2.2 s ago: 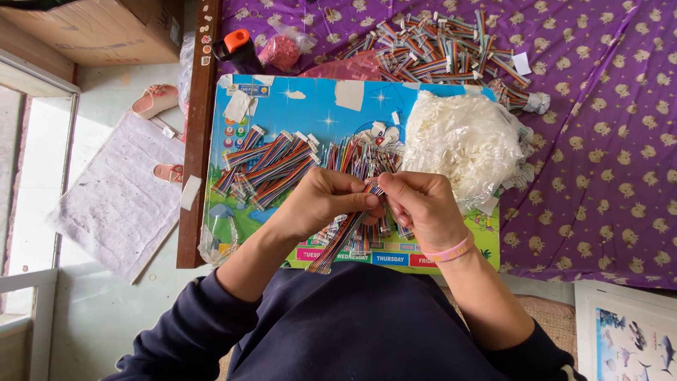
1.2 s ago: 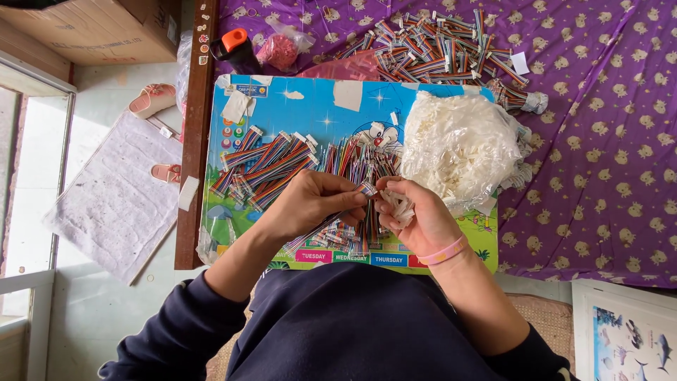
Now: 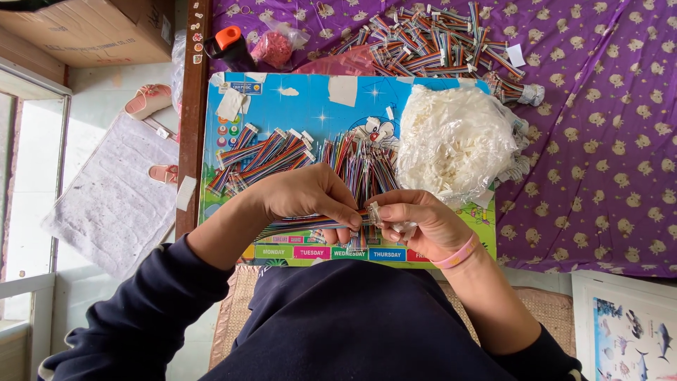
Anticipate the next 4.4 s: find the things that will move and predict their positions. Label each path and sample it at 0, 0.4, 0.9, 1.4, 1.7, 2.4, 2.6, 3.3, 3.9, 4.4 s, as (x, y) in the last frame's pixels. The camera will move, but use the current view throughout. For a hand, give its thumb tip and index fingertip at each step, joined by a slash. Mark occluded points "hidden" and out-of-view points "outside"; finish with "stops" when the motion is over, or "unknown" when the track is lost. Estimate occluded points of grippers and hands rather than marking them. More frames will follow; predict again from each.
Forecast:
handful of small white plastic connectors: (400, 224) (401, 226) (405, 221) (406, 213) (404, 209) (400, 210) (397, 215) (400, 209) (399, 205) (401, 201)
left hand: (361, 226)/(364, 225) (361, 222)/(363, 223) (359, 217)/(362, 218) (360, 219)/(360, 223) (361, 217)/(363, 223) (359, 217)/(360, 231) (359, 219)/(356, 233) (351, 199)/(354, 210) (359, 196)/(354, 209) (358, 192)/(355, 208)
right hand: (384, 214)/(371, 203) (382, 213)/(370, 203) (378, 211)/(371, 202) (376, 213)/(371, 208) (377, 217)/(373, 212) (372, 216)/(369, 212) (367, 215)/(363, 213) (368, 216)/(364, 212) (369, 211)/(368, 206) (372, 206)/(372, 198)

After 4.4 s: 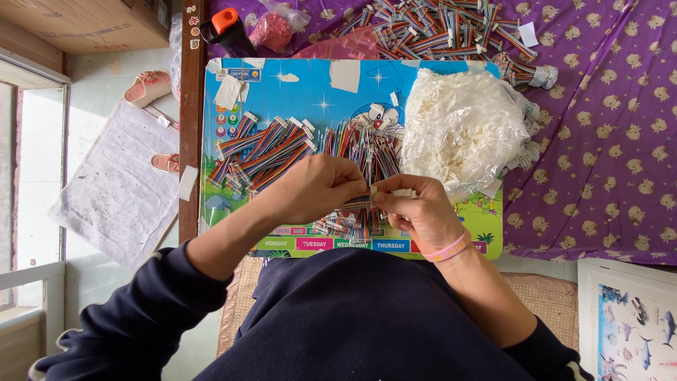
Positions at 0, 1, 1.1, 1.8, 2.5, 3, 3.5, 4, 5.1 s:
multicolored ribbon cable: (317, 207) (317, 200) (318, 199) (312, 178) (307, 181) (272, 155) stops
multicolored ribbon cable: hidden hidden hidden hidden hidden hidden (352, 173) (350, 152) (337, 216)
handful of small white plastic connectors: (403, 194) hidden hidden hidden (399, 193) (396, 209) (385, 239) hidden (398, 215)
left hand: (358, 186)/(355, 201) (354, 189)/(350, 199) (355, 189)/(349, 198) (350, 189)/(351, 191) (344, 182)/(348, 182) (322, 192)/(305, 196) (349, 180)/(364, 195) (359, 194)/(352, 211) (378, 193)/(379, 208)
right hand: (373, 199)/(373, 191) (369, 189)/(369, 182) (368, 190)/(368, 183) (379, 185)/(373, 182) (375, 182)/(368, 180) (381, 181)/(368, 178) (356, 206)/(362, 219) (351, 214)/(369, 236) (379, 162)/(376, 184)

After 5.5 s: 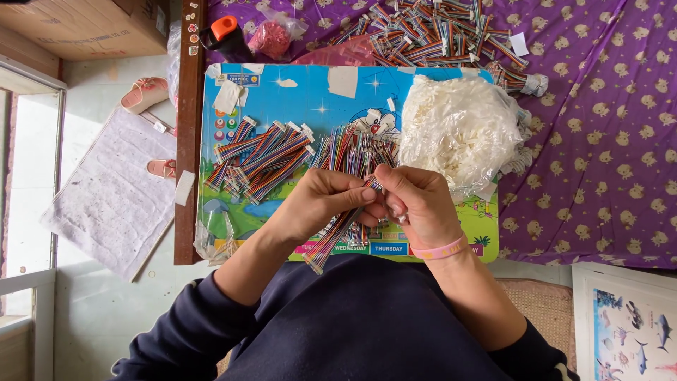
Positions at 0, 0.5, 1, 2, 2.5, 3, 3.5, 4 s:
multicolored ribbon cable: (342, 223) (340, 217) (340, 213) (337, 221) (325, 225) (331, 224) (316, 224) (314, 224)
left hand: (377, 193)/(379, 207) (377, 193)/(376, 203) (369, 191)/(372, 198) (370, 198)/(371, 208) (363, 210)/(363, 216) (366, 210)/(368, 216) (359, 218)/(360, 222) (362, 221)/(363, 227)
right hand: (380, 170)/(381, 190) (381, 166)/(382, 193) (382, 172)/(390, 203) (378, 173)/(376, 196) (385, 193)/(373, 180) (375, 209)/(368, 196) (381, 207)/(371, 194) (383, 215)/(375, 199)

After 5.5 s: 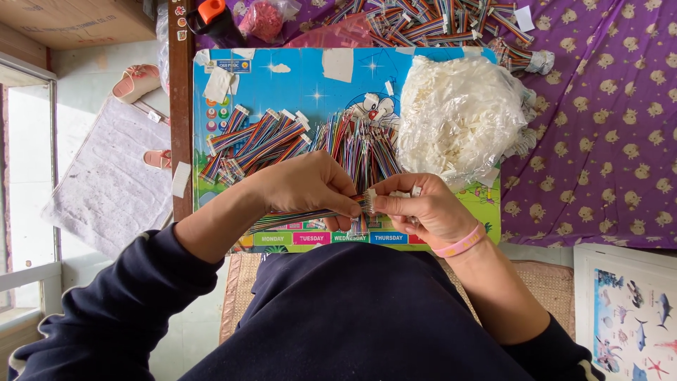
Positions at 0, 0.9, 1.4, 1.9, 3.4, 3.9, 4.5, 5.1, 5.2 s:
multicolored ribbon cable: (307, 215) (312, 207) (313, 208) (306, 206) (273, 142) (255, 129) stops
multicolored ribbon cable: hidden hidden hidden hidden hidden hidden (341, 168) (366, 146) (359, 149)
handful of small white plastic connectors: (411, 201) (408, 198) (402, 198) (400, 199) (395, 199) (384, 215) (393, 221) (403, 226) (402, 227)
left hand: (360, 212)/(361, 214) (359, 207)/(357, 222) (363, 200)/(360, 218) (354, 196)/(350, 212) (313, 144)/(314, 148) (308, 175)/(296, 180) (329, 184)/(320, 196) (379, 197)/(367, 209) (387, 204)/(366, 225)
right hand: (373, 203)/(370, 195) (372, 204)/(370, 197) (369, 200)/(368, 193) (367, 197)/(366, 190) (386, 165)/(373, 178) (359, 189)/(352, 194) (365, 185)/(363, 204) (382, 206)/(379, 218) (381, 208)/(384, 222)

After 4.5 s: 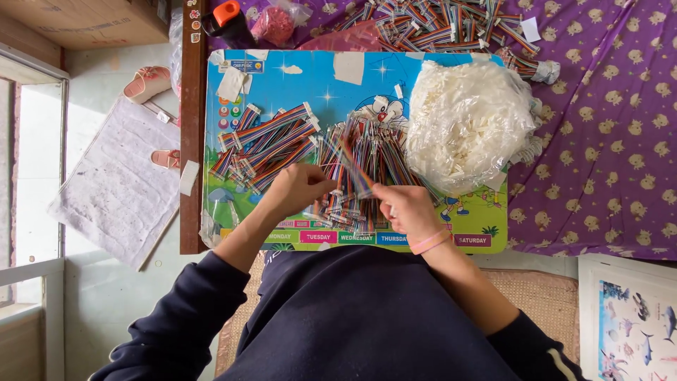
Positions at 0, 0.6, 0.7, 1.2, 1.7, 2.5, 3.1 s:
multicolored ribbon cable: (352, 166) (379, 144) (373, 146) (366, 147) (355, 157) (360, 216) (359, 211)
handful of small white plastic connectors: (403, 219) (413, 225) (412, 225) hidden hidden hidden (424, 187)
left hand: (339, 182)/(330, 193) (392, 194)/(378, 206) (400, 200)/(378, 220) (396, 189)/(388, 208) (357, 133)/(368, 141) (401, 186)/(391, 198) (390, 182)/(386, 186)
right hand: (375, 183)/(373, 203) (393, 204)/(390, 216) (392, 206)/(394, 220) (388, 208)/(393, 232) (377, 210)/(390, 241) (390, 155)/(386, 175) (400, 145)/(382, 161)

